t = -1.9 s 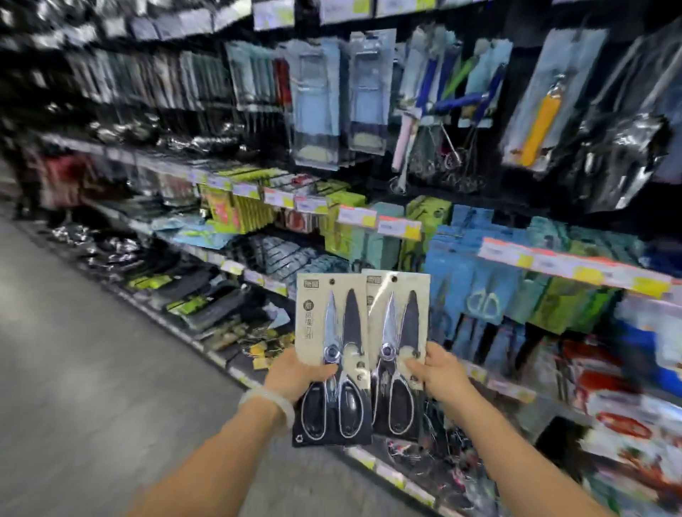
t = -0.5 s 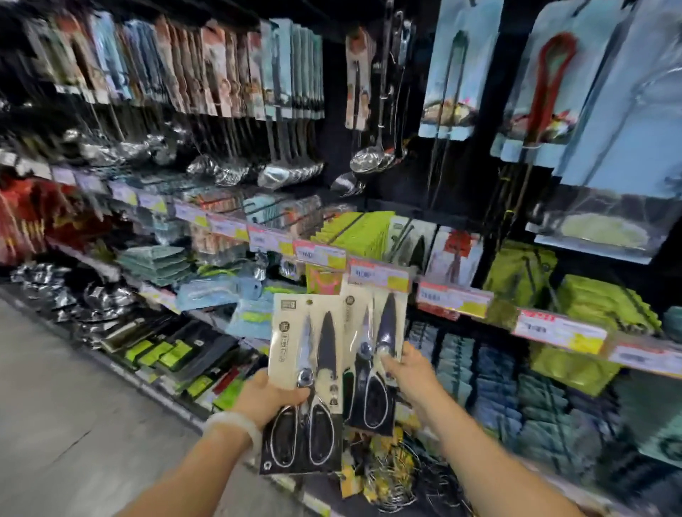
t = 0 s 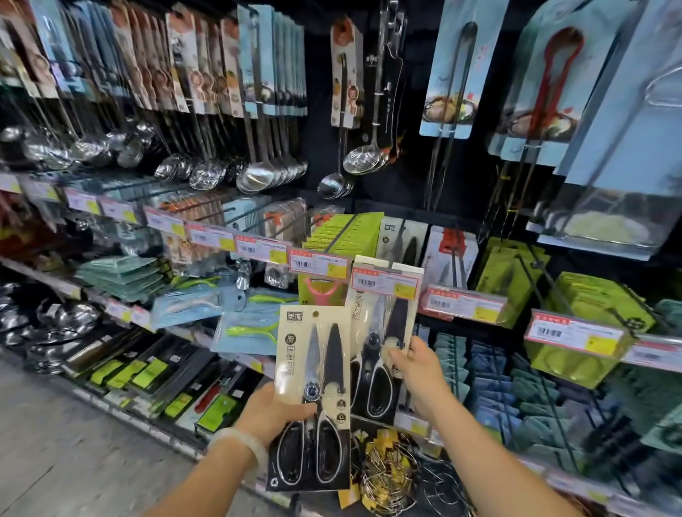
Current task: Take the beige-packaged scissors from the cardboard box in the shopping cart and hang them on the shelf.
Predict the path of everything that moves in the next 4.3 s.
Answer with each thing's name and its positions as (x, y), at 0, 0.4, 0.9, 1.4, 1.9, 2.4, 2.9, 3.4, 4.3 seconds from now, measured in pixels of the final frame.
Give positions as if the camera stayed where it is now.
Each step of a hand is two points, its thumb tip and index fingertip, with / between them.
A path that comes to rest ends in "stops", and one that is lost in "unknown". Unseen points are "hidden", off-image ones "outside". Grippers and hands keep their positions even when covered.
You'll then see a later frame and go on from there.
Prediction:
beige-packaged scissors: (378, 341) (375, 342) (393, 256) (393, 256) hidden hidden hidden hidden hidden
beige-packaged scissors: (311, 397) (313, 391) (350, 388) (374, 346) (379, 341) (371, 347) (389, 298) (389, 298) hidden
left hand: (322, 412)/(306, 389) (317, 406)/(305, 383) (352, 404)/(341, 383) (375, 358)/(358, 331) (379, 352)/(366, 321) (371, 358)/(357, 328) (383, 379)/(353, 349) (632, 488)/(627, 423) unknown
right hand: (388, 349)/(393, 336) (394, 350)/(400, 339) (363, 384)/(369, 372) (387, 348)/(391, 331) (395, 345)/(397, 328) (385, 346)/(387, 332) (407, 388)/(423, 367) (639, 505)/(645, 468) unknown

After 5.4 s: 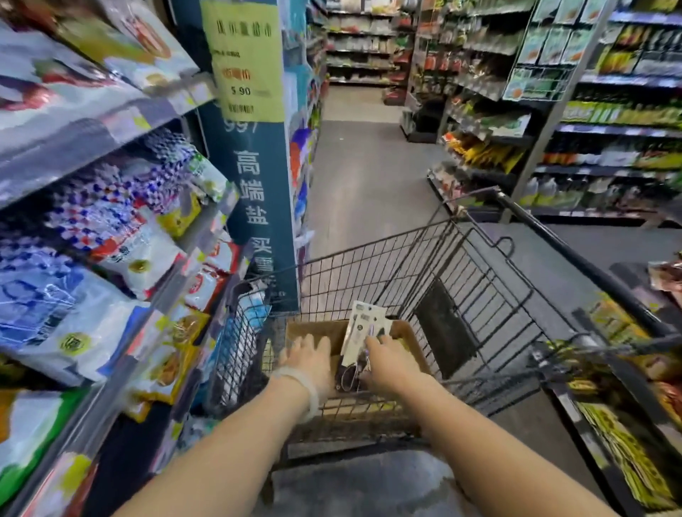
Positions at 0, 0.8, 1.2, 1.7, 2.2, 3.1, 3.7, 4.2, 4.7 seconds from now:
beige-packaged scissors: (361, 350) (367, 345) (362, 348) (338, 344) (318, 343) (270, 330) outside hidden hidden
beige-packaged scissors: (359, 325) (359, 325) (359, 325) (368, 334) (353, 339) (317, 292) outside hidden hidden
left hand: (328, 378)/(326, 337) (345, 345)/(336, 331) (346, 355)/(337, 347) (343, 346)/(329, 344) (322, 345)/(307, 345) (289, 334)/(264, 342) outside unknown
right hand: (362, 371)/(367, 338) (373, 346)/(380, 341) (374, 347)/(375, 347) (369, 333)/(374, 337) (358, 345)/(360, 345) (328, 297)/(319, 294) outside unknown

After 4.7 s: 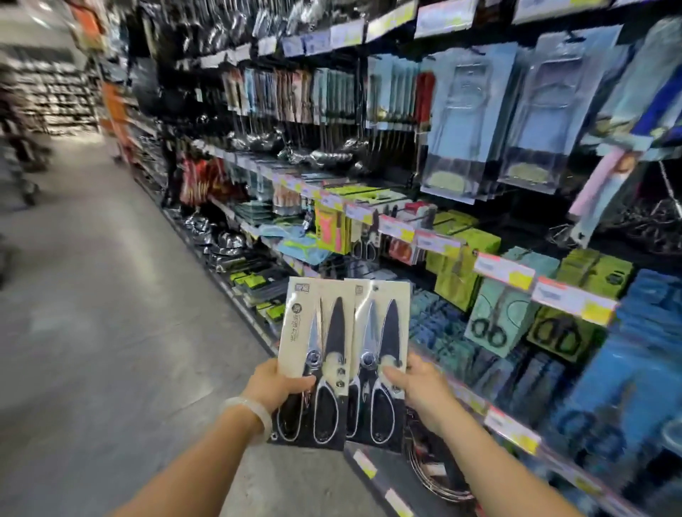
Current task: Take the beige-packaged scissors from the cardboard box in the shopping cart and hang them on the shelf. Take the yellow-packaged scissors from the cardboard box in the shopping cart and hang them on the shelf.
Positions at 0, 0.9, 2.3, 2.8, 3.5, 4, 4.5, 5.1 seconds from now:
beige-packaged scissors: (313, 362) (282, 239) (298, 241) (299, 241) (305, 247) (328, 239) (335, 243) (355, 223)
beige-packaged scissors: (376, 362) (332, 248) (333, 240) (332, 241) (354, 200) (354, 200) (354, 200) hidden
left hand: (321, 383)/(303, 371) (279, 242)/(279, 249) (292, 247)/(293, 245) (294, 246)/(295, 246) (299, 253)/(299, 250) (321, 243)/(320, 241) (327, 248)/(329, 241) (345, 272)/(360, 249)
right hand: (383, 373)/(381, 362) (330, 245)/(343, 249) (330, 242)/(331, 239) (327, 242)/(329, 237) (320, 235)/(324, 244) (334, 236)/(339, 231) (339, 237)/(349, 238) (357, 287)/(379, 277)

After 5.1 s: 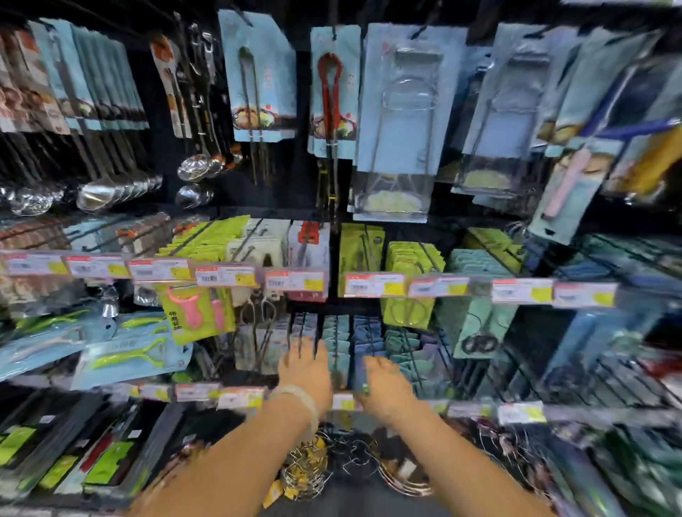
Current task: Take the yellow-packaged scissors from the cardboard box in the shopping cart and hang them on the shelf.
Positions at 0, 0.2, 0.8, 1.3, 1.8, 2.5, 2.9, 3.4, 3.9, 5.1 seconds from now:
left hand: (325, 380)/(319, 330) (441, 413)/(442, 356) outside outside outside outside outside outside outside outside
right hand: (355, 390)/(365, 356) (480, 425)/(482, 383) outside outside outside outside outside outside outside outside

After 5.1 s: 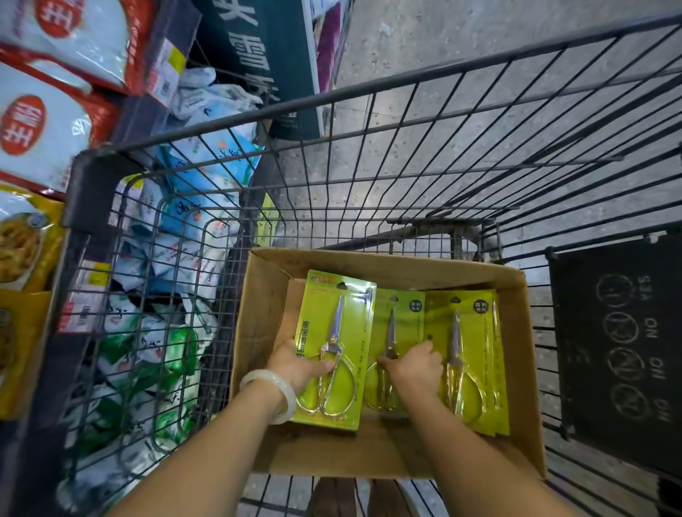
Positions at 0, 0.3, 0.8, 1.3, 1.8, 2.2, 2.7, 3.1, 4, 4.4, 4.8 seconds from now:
yellow-packaged scissors: (331, 350) (325, 358) (329, 354) (301, 330) outside hidden hidden hidden hidden hidden hidden
yellow-packaged scissors: (394, 350) (385, 353) (397, 362) (421, 347) hidden hidden hidden hidden hidden hidden hidden
left hand: (338, 360)/(310, 341) (329, 367)/(290, 348) (332, 369)/(301, 348) (314, 355)/(258, 323) unknown
right hand: (378, 356)/(423, 345) (369, 358)/(422, 349) (398, 361)/(412, 353) (417, 321)/(407, 313) outside unknown

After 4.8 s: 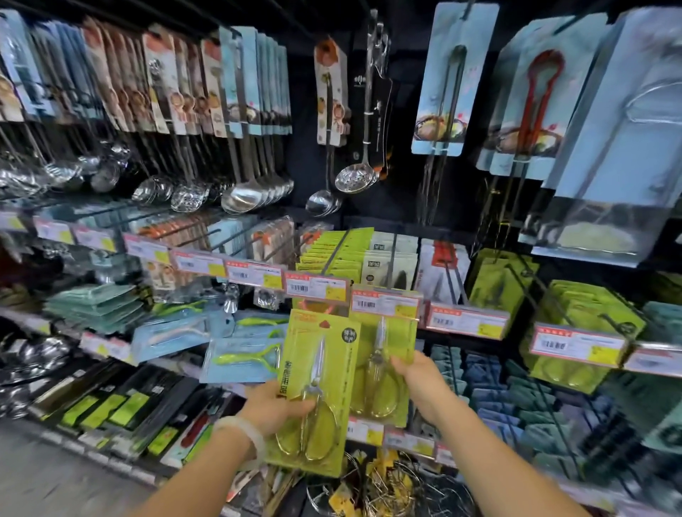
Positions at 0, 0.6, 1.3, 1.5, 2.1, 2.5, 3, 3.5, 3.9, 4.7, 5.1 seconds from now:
yellow-packaged scissors: (313, 392) (349, 389) (377, 357) (367, 365) (363, 369) (395, 388) (485, 428) (488, 424) (489, 425) (544, 400) (544, 404)
yellow-packaged scissors: (380, 357) (388, 285) (388, 285) (388, 285) (387, 291) (432, 360) (539, 416) (552, 409) (533, 312) stops
left hand: (317, 401)/(292, 379) (368, 398)/(336, 383) (378, 365)/(365, 352) (370, 374)/(340, 351) (362, 382)/(351, 362) (408, 408)/(382, 375) (506, 459)/(461, 416) (497, 443)/(468, 415) (488, 441)/(470, 421) (554, 407)/(499, 381) (545, 410)/(513, 393)
right hand: (389, 354)/(387, 351) (361, 386)/(361, 382) (390, 356)/(389, 345) (411, 365)/(400, 343) (403, 320)/(407, 326) (429, 352)/(421, 335) (544, 391)/(549, 402) (569, 380)/(565, 384) (560, 372)/(540, 385) (569, 387)/(566, 389) (566, 391)/(560, 387)

